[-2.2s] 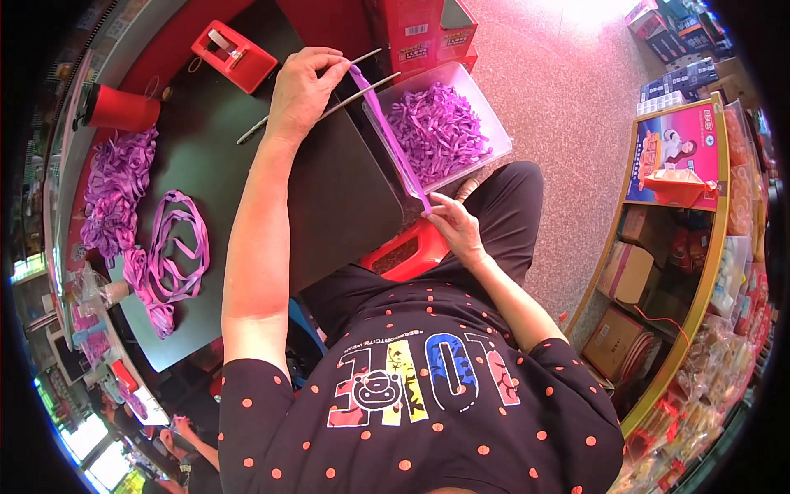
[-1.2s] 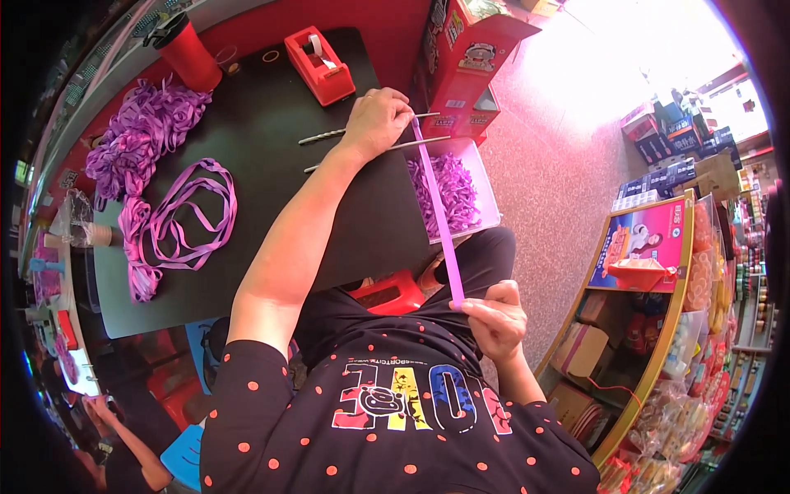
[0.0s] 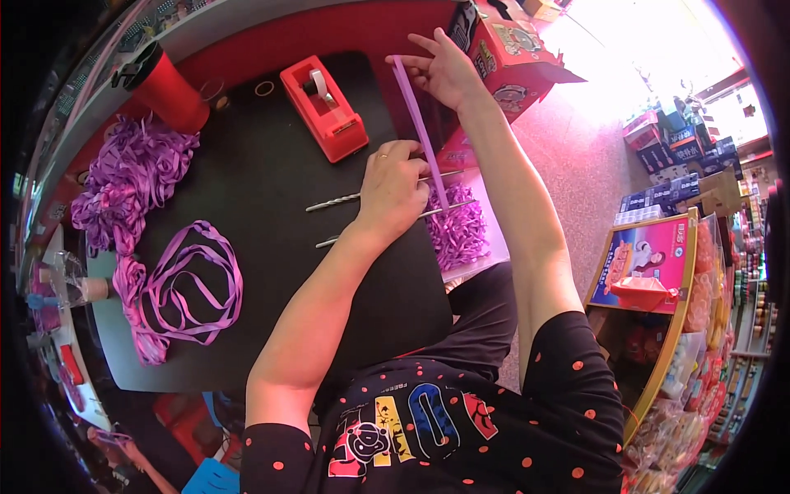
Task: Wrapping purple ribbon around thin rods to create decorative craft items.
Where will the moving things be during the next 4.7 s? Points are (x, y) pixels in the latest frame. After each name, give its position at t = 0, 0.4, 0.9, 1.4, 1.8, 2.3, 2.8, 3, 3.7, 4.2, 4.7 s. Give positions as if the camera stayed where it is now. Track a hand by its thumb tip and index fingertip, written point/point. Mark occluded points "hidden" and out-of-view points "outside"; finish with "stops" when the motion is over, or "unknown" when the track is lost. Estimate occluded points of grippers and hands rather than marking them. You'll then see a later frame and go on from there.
purple ribbon: (421, 130) (424, 142) (451, 195) (446, 229) (455, 234) (452, 172) (439, 187) (437, 189) (446, 201) (439, 186) (442, 185)
left hand: (418, 182)/(425, 171) (418, 185)/(426, 175) (432, 183)/(444, 173) (417, 179)/(428, 167) (417, 179)/(428, 167) (416, 178)/(419, 168) (419, 180)/(420, 173) (418, 179)/(419, 171) (445, 198)/(455, 180) (420, 194)/(463, 189) (416, 198)/(448, 187)
right hand: (437, 31)/(408, 38) (443, 59)/(418, 65) (427, 153)/(423, 137) (489, 285)/(473, 267) (523, 295)/(497, 270) (543, 130)/(500, 94) (466, 169)/(445, 157) (471, 212)/(452, 201) (480, 201)/(467, 193) (474, 186)/(464, 181) (432, 116)/(421, 107)

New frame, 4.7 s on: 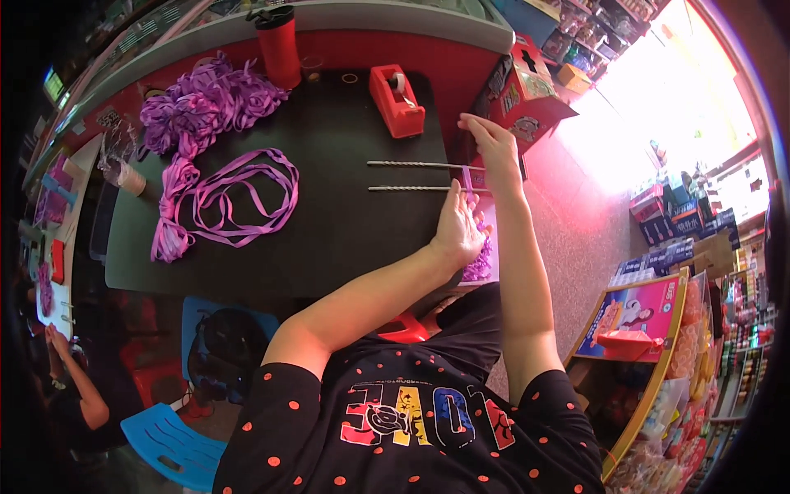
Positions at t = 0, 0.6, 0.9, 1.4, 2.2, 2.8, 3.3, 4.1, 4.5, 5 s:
piece of clear tape: hidden (413, 93) (418, 96) (418, 115) (488, 191) (495, 201) (498, 206) (466, 181) hidden hidden
left hand: (448, 181)/(471, 188) (464, 182)/(483, 187) (459, 181)/(473, 187) (464, 177)/(492, 175) (483, 196)/(478, 190) (486, 203)/(479, 189) (488, 207)/(474, 191) (487, 207)/(475, 190) (489, 217)/(476, 188) (484, 217)/(476, 192)
right hand: (473, 120)/(465, 116) (417, 95)/(423, 102) (421, 92)/(424, 97) (420, 118)/(422, 123) (501, 172)/(493, 191) (517, 198)/(503, 197) (506, 210)/(504, 209) (468, 179)/(473, 182) (477, 178)/(471, 182) (460, 184)/(449, 176)

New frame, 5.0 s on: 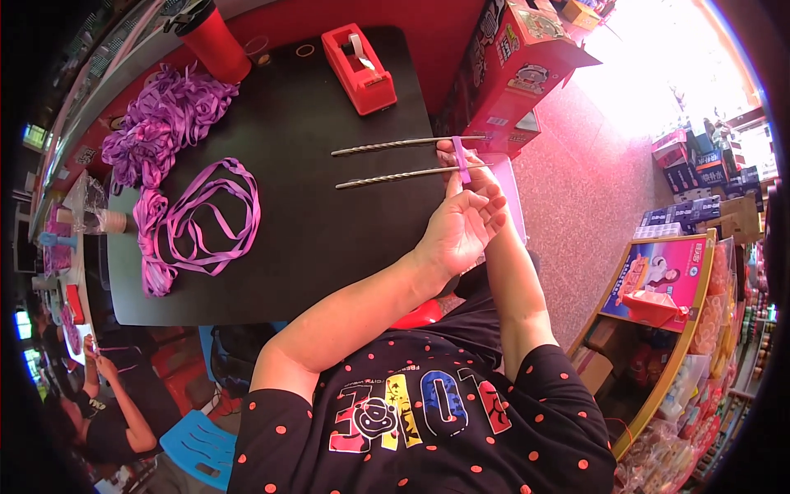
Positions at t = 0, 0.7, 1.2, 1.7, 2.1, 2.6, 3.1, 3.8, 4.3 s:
left hand: (485, 201)/(476, 165) (487, 204)/(476, 164) (487, 201)/(478, 160) (481, 199)/(479, 162) (479, 198)/(478, 168) (477, 200)/(479, 168) (480, 199)/(477, 166) (478, 200)/(481, 166) (502, 217)/(508, 194)
right hand: (458, 154)/(444, 144) (471, 148)/(465, 152) (475, 149)/(466, 153) (486, 144)/(478, 150) (468, 152)/(460, 155) (461, 156)/(454, 164) (476, 158)/(461, 149) (492, 161)/(478, 156) (468, 138)/(463, 133)

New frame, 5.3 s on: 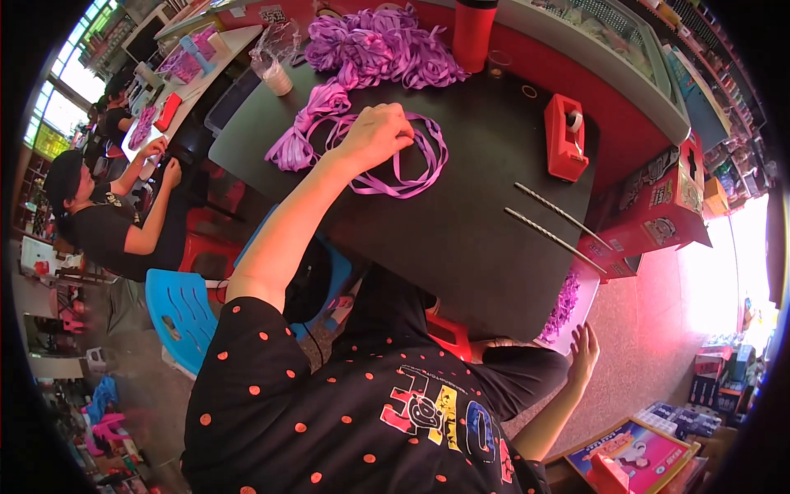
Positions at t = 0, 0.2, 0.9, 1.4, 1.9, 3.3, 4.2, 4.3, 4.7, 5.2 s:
purple ribbon: hidden hidden (374, 105) (411, 21) (615, 301) (574, 243) (571, 253) (570, 255) (565, 255) (550, 275)
loose purple ribbon loops: (395, 158) (395, 157) (385, 140) (419, 157) (452, 264) (441, 205) stops
left hand: (408, 141)/(408, 132) (409, 140)/(410, 131) (350, 84)/(359, 80) outside (612, 291)/(615, 281) (590, 225)/(591, 219) (586, 232)/(583, 227) stops
right hand: (585, 330)/(585, 322) (578, 356)/(578, 347) (563, 371)/(565, 358) (575, 343)/(577, 329) (599, 365)/(613, 344) (576, 242)/(571, 240) (580, 241)/(581, 232) (574, 244)/(576, 239) (547, 276)/(549, 275) (511, 316)/(507, 316)

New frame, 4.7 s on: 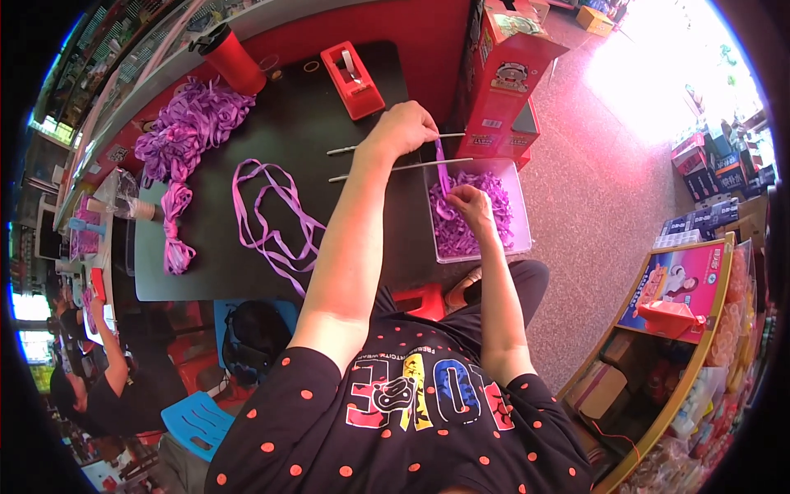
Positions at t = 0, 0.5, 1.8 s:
purple ribbon: (442, 169) (444, 196) (443, 205)
right hand: (447, 198)/(450, 195) (446, 253)/(445, 254) (452, 277)/(454, 270)

